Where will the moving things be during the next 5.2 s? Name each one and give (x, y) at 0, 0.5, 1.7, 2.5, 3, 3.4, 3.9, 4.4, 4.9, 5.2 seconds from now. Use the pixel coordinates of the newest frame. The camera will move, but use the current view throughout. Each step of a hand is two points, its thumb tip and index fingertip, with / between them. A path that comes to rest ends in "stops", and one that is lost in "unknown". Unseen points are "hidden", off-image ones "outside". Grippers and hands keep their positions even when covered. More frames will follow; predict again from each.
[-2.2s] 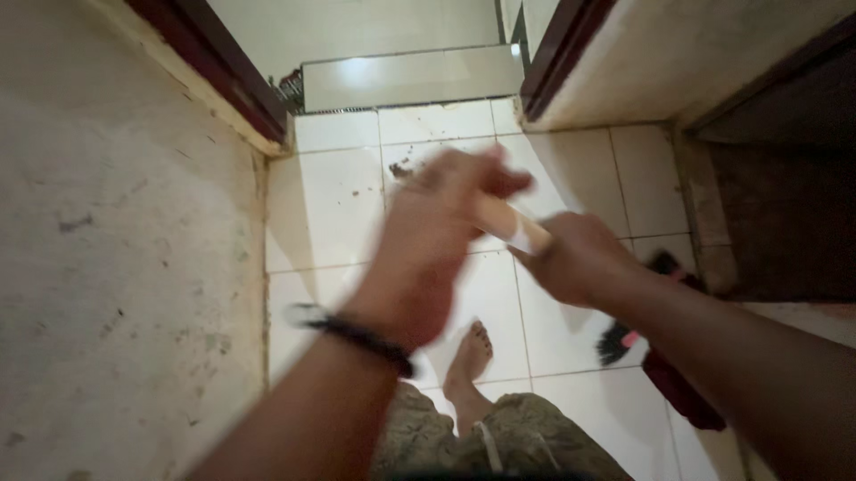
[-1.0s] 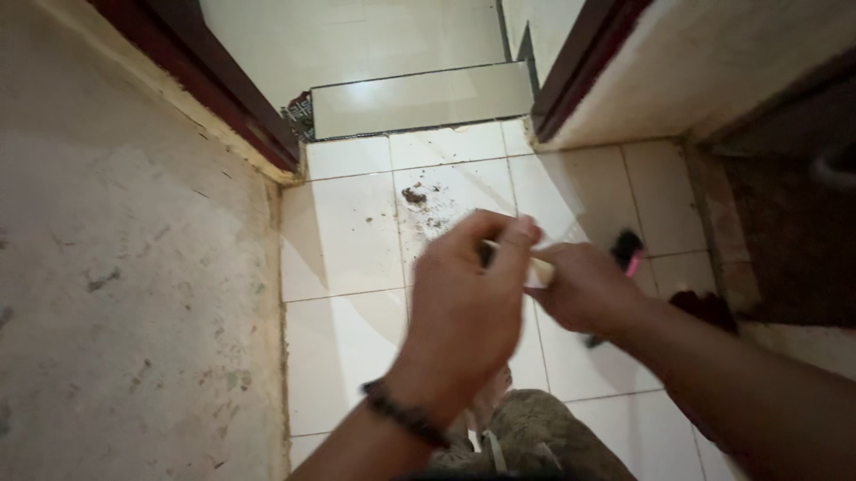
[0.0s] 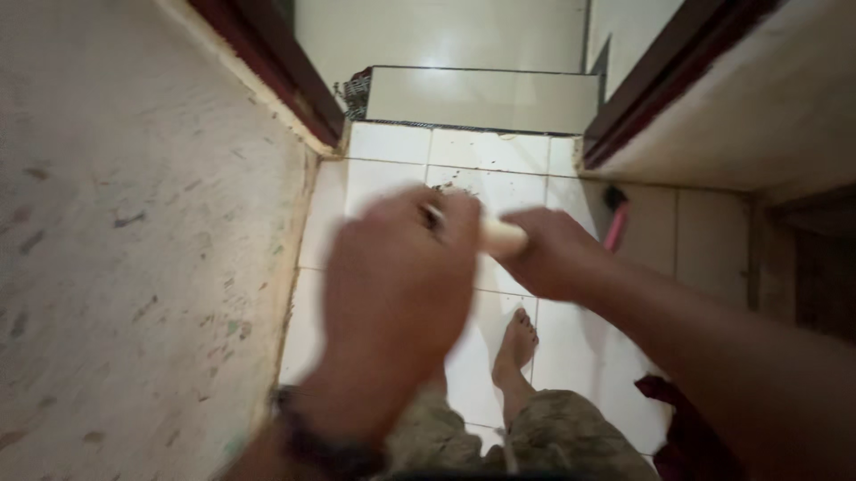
broom with white handle and pink head with black bristles: (562, 247) (644, 250) (586, 219) (403, 250) (439, 242) (425, 300) (298, 399) outside outside (336, 422)
left hand: (465, 196)/(455, 245) (514, 199)/(523, 235) (516, 178)/(519, 221) (195, 199)/(239, 268) (276, 262)/(315, 290) (101, 313)/(185, 328) outside outside outside outside
right hand: (490, 253)/(497, 247) (564, 252)/(573, 252) (529, 232)/(539, 226) (362, 247)/(404, 235) (413, 256)/(420, 244) (372, 292)/(390, 279) (275, 410)/(305, 386) outside/(301, 474) outside (396, 404)/(398, 400)

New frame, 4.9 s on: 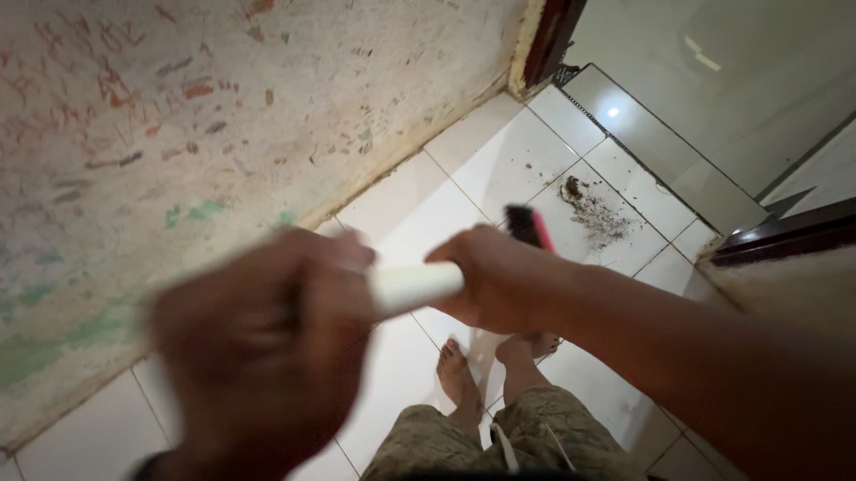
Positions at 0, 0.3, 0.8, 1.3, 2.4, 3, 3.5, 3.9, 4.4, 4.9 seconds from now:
broom with white handle and pink head with black bristles: (495, 271) (587, 267) (585, 264) (539, 262) (500, 207) (557, 200) (465, 179) (544, 156) (571, 171) (496, 181)
left hand: (338, 241)/(363, 271) (590, 307)/(575, 303) (576, 293)/(574, 290) (477, 274)/(489, 276) (334, 225)/(364, 221) (458, 224)/(471, 234) (406, 144)/(403, 155) (406, 153)/(418, 167) (544, 178)/(543, 193) (384, 145)/(397, 184)
right hand: (433, 307)/(439, 301) (565, 305)/(564, 304) (570, 299)/(567, 301) (498, 293)/(500, 275) (441, 251)/(444, 235) (499, 244)/(490, 225) (426, 218)/(429, 208) (461, 203)/(459, 179) (533, 224)/(533, 216) (437, 223)/(455, 220)

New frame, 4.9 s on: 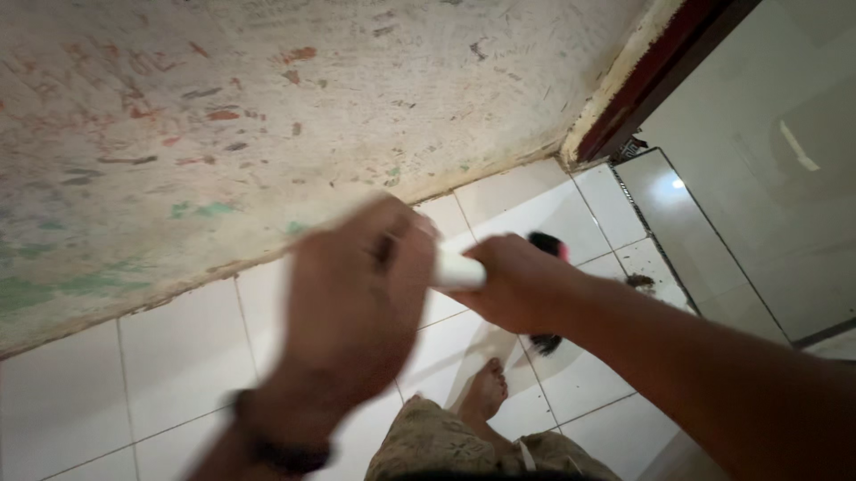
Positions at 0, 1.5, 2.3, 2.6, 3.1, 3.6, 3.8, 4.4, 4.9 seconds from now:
broom with white handle and pink head with black bristles: (515, 283) (379, 188) (473, 184) (576, 189) (569, 176) (580, 180) (547, 159) stops
left hand: (421, 229)/(420, 263) (130, 140)/(174, 163) (391, 126)/(386, 159) (548, 164)/(538, 169) (520, 86)/(505, 117) (566, 93)/(551, 115) outside/(439, 28) (444, 7)/(430, 63) (393, 6)/(386, 50)
right hand: (448, 292)/(468, 293) (327, 225)/(347, 221) (449, 220)/(442, 209) (529, 228)/(531, 211) (506, 198)/(508, 198) (515, 180)/(519, 181) (489, 173)/(510, 184) (477, 183)/(497, 184) (455, 182)/(466, 177)

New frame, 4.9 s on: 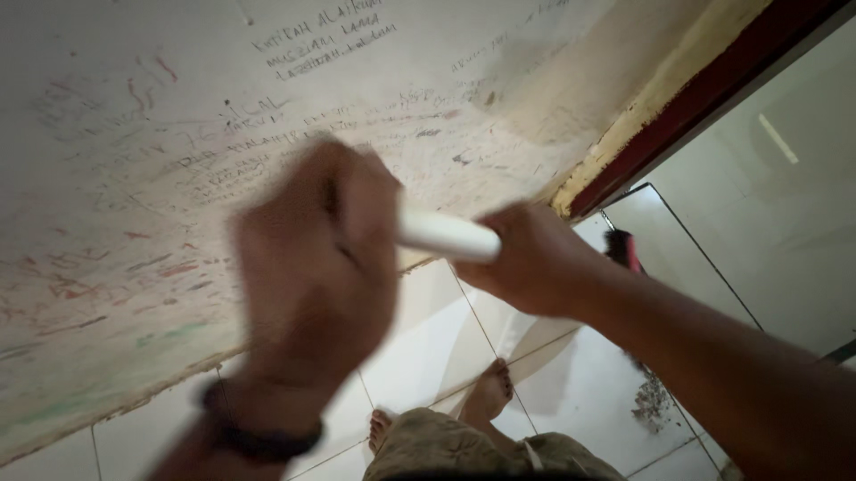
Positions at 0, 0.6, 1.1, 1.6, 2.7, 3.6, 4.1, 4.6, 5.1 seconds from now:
broom with white handle and pink head with black bristles: (562, 267) (558, 253) (610, 286) (521, 262) (507, 255) (534, 233) (528, 232) (568, 254) (597, 254)
left hand: (387, 161)/(382, 195) (454, 187)/(458, 212) (520, 265)/(518, 284) (453, 254)/(456, 269) (249, 191)/(279, 209) (496, 195)/(463, 223) (454, 139)/(419, 177) (425, 172)/(429, 215) (527, 225)/(528, 253)
right hand: (455, 273)/(464, 262) (480, 265)/(497, 265) (537, 309)/(548, 290) (483, 297)/(478, 269) (368, 292)/(405, 289) (472, 247)/(469, 234) (447, 241)/(449, 228) (471, 268)/(479, 259) (526, 274)/(530, 270)

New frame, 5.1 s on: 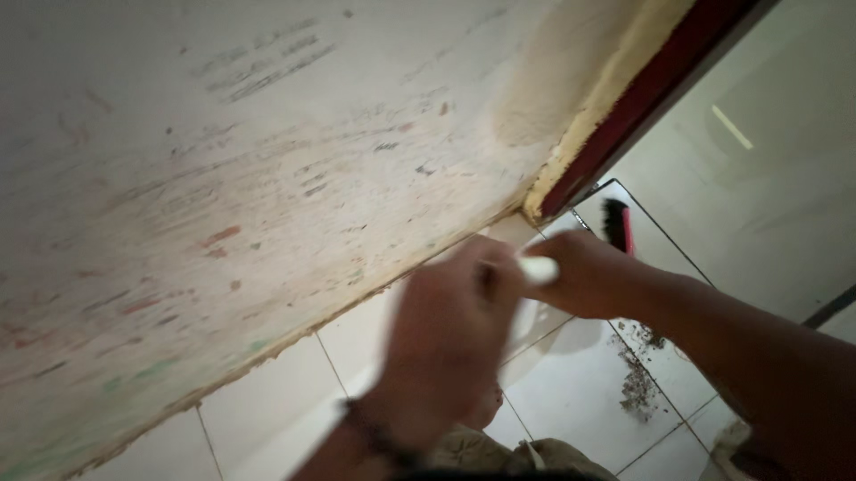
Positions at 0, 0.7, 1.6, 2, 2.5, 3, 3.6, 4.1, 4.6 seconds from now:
broom with white handle and pink head with black bristles: (586, 273) (574, 277) (570, 279) (581, 290) (537, 290) (580, 270) (554, 263) (573, 263) (573, 259)
left hand: (514, 255)/(517, 280) (505, 260)/(513, 274) (557, 287)/(545, 303) (533, 301)/(529, 293) (497, 237)/(497, 271) (467, 266)/(484, 275) (529, 260)/(510, 285) (558, 222)/(532, 254) (517, 193)/(510, 227)
right hand: (517, 292)/(521, 288) (496, 304)/(497, 290) (537, 319)/(540, 296) (547, 319)/(542, 285) (489, 307)/(498, 289) (524, 297)/(526, 269) (519, 294)/(509, 268) (537, 277)/(537, 263) (533, 275)/(535, 265)

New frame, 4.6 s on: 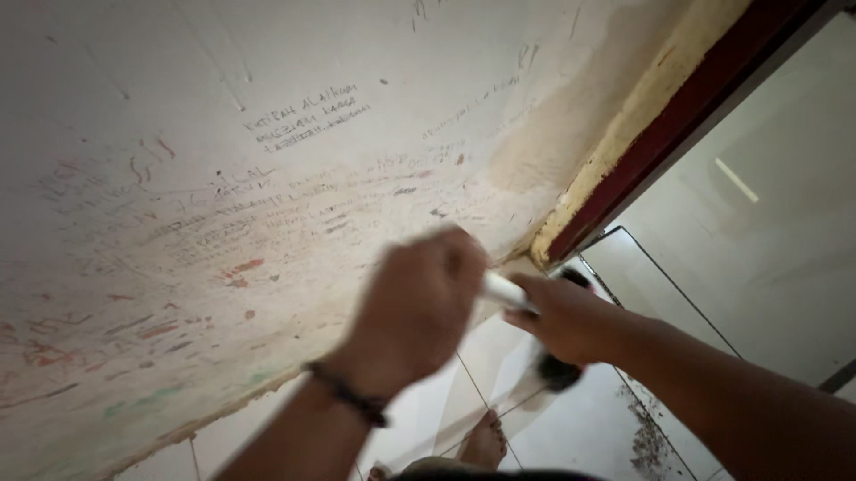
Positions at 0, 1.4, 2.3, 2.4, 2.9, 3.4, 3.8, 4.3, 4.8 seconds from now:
broom with white handle and pink head with black bristles: (540, 307) (633, 346) (636, 458) (644, 480) outside outside outside outside outside
left hand: (474, 254)/(474, 283) (653, 309)/(633, 347) outside outside outside outside outside outside outside
right hand: (510, 322)/(512, 311) (564, 358)/(558, 351) (587, 474)/(577, 437) outside/(591, 456) outside outside outside outside outside

